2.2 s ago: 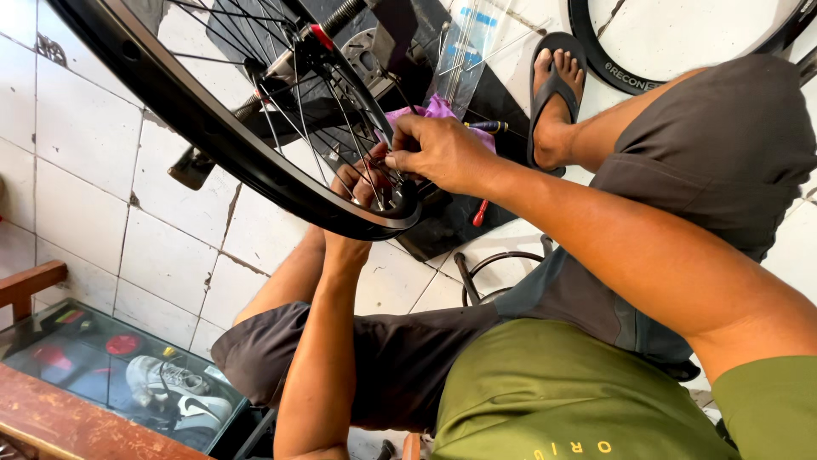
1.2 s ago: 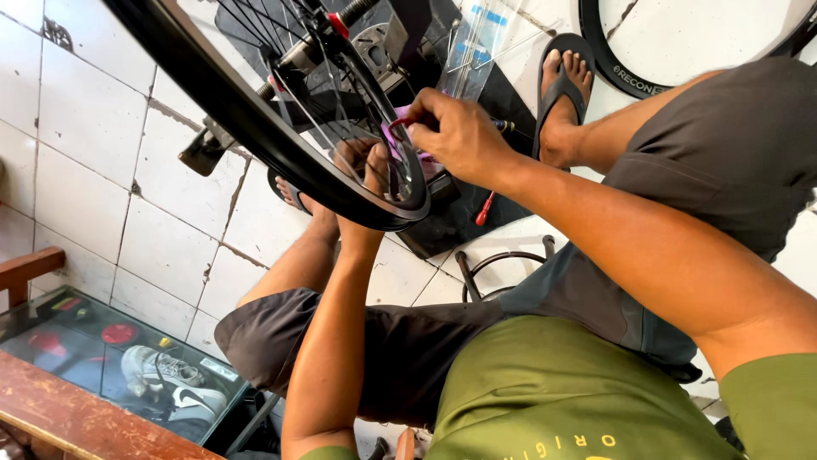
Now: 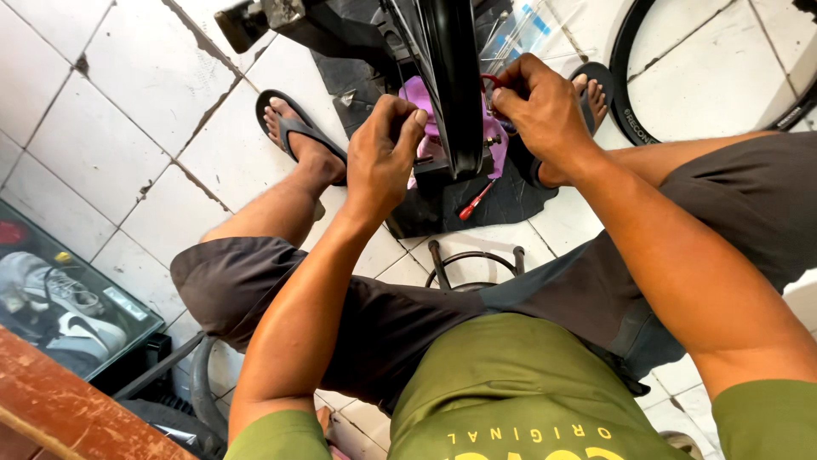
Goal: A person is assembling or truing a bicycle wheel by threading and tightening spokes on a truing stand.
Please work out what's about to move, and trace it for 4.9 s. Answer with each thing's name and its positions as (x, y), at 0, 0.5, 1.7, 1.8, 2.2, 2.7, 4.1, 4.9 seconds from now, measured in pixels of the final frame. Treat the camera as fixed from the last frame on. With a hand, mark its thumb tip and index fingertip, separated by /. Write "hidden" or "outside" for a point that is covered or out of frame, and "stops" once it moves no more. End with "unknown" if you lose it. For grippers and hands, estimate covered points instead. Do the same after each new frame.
black spoked bicycle wheel: (444, 19) (455, 25) (455, 25) (455, 25) (455, 25) (455, 25) (455, 25) outside
small red spoke wrench: (490, 80) (496, 82) hidden hidden hidden hidden (493, 103) (461, 95)
left hand: (421, 114)/(409, 130) (463, 201)/(422, 181) (468, 189)/(425, 184) (464, 173)/(423, 179) (474, 193)/(427, 182) (476, 190)/(429, 180) (462, 160)/(443, 138) (431, 87)/(432, 67)
right hand: (498, 91)/(497, 91) (501, 92)/(505, 94) (479, 103)/(486, 87) (479, 103)/(483, 88) (478, 105)/(482, 94) (477, 106)/(481, 95) (480, 108)/(483, 89) (467, 94)/(459, 86)

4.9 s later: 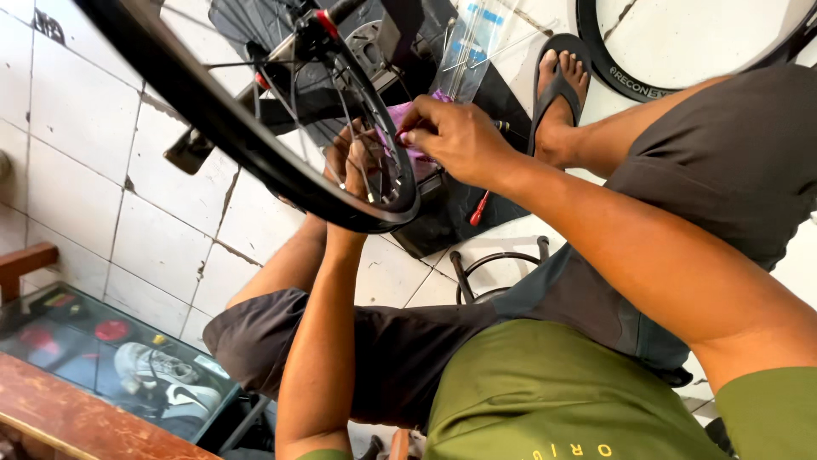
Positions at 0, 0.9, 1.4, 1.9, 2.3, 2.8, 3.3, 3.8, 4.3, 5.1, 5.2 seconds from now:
small red spoke wrench: (401, 138) (379, 154) (380, 153) (378, 159) (383, 152) (382, 153) (380, 148) (385, 131) (384, 157) stops
left hand: (360, 150)/(364, 126) (366, 149)/(374, 145) (390, 162)/(380, 135) (374, 165)/(383, 136) (356, 156)/(369, 138) (360, 157)/(336, 142) (365, 156)/(384, 173) (381, 156)/(379, 165) (369, 156)/(366, 154) (387, 155)/(380, 151) (376, 154)/(369, 143)
right hand: (406, 136)/(397, 131) (386, 157)/(377, 151) (390, 155)/(390, 152) (382, 162)/(388, 154) (389, 154)/(391, 153) (386, 153)/(391, 147) (386, 150)/(386, 149) (398, 134)/(401, 127) (388, 156)/(388, 153) (392, 171)/(388, 163) (386, 169)/(383, 159)

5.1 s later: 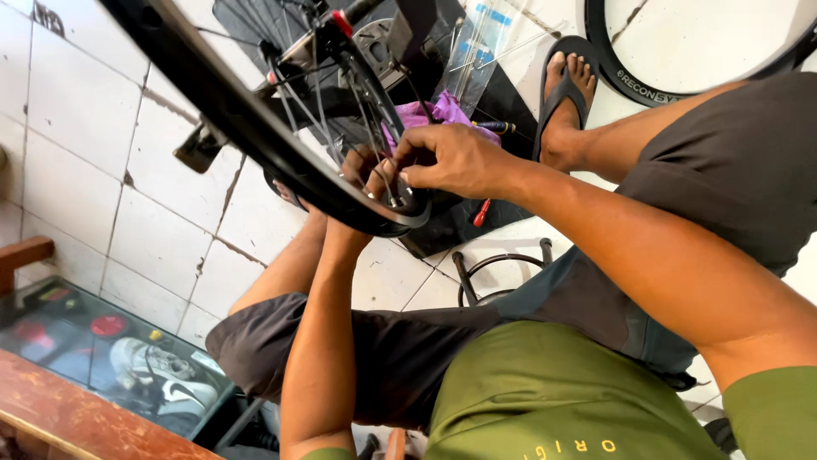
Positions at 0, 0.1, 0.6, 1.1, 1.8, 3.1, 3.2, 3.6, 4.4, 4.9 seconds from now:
black spoked bicycle wheel: (301, 54) (306, 53) (358, 91) (342, 155) (333, 134) stops
small red spoke wrench: (394, 166) (393, 164) (418, 120) (464, 255) (450, 241) (446, 240) (446, 240) (445, 240) (449, 244) (451, 242)
left hand: (396, 157)/(388, 153) (384, 156)/(377, 145) (362, 160)/(351, 139) (283, 185)/(293, 156) (415, 237)/(390, 221) (417, 226)/(392, 213) (418, 225)/(392, 213) (421, 223)/(393, 213) stops
right hand: (402, 174)/(397, 165) (395, 171)/(393, 162) (422, 136)/(415, 98) (456, 210)/(460, 225) (438, 195)/(438, 221) (437, 199)/(443, 232) stops

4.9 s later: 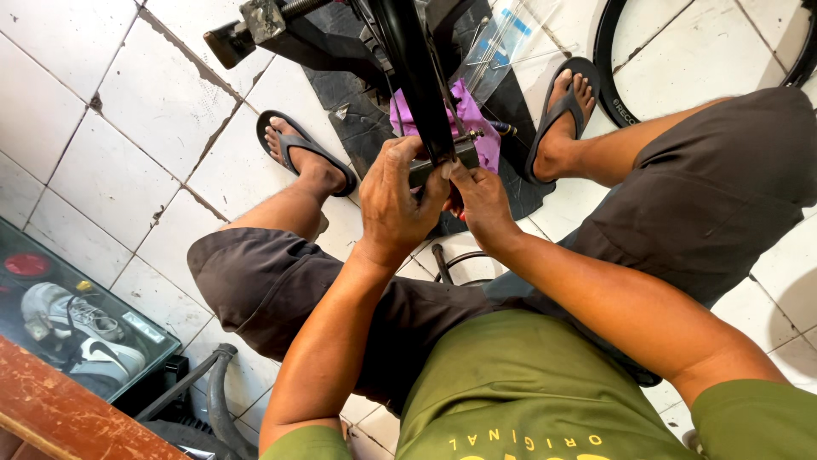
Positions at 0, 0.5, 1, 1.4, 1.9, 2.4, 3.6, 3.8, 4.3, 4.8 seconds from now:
black spoked bicycle wheel: (401, 19) (395, 11) outside outside outside outside outside outside outside outside
small red spoke wrench: (454, 208) hidden hidden hidden hidden hidden (422, 99) (421, 102) stops
left hand: (449, 160)/(430, 143) (414, 85)/(372, 27) outside (417, 107)/(366, 35) outside (414, 85)/(429, 72) (422, 87)/(428, 71) (419, 89)/(423, 71) (424, 84)/(419, 76) (431, 101)/(417, 109)
right hand: (450, 161)/(450, 193) (450, 158)/(443, 192) (447, 158)/(435, 193) (441, 159)/(434, 194) (443, 158)/(436, 196) (478, 165)/(456, 158) (429, 105)/(425, 96) (425, 111)/(423, 105) (421, 124)/(423, 115) (432, 110)/(426, 105)

